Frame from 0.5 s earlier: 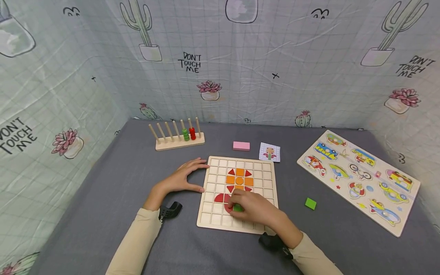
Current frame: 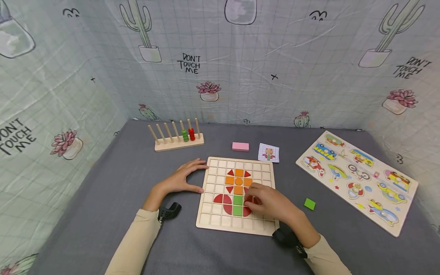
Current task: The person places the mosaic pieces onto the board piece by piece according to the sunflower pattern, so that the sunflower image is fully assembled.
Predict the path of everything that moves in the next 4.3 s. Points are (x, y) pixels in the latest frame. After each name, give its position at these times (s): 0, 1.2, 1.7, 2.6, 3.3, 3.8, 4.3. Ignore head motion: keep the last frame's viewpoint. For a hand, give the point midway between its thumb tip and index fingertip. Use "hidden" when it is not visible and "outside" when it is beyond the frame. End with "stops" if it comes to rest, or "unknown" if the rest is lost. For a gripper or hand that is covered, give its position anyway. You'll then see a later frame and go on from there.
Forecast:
green square mosaic piece: (309, 204) (309, 204) (309, 202) (294, 199) (271, 205) (252, 213) (240, 221)
right hand: (243, 206) (303, 202) (306, 206) (291, 202) (267, 209) (249, 216) (238, 225)

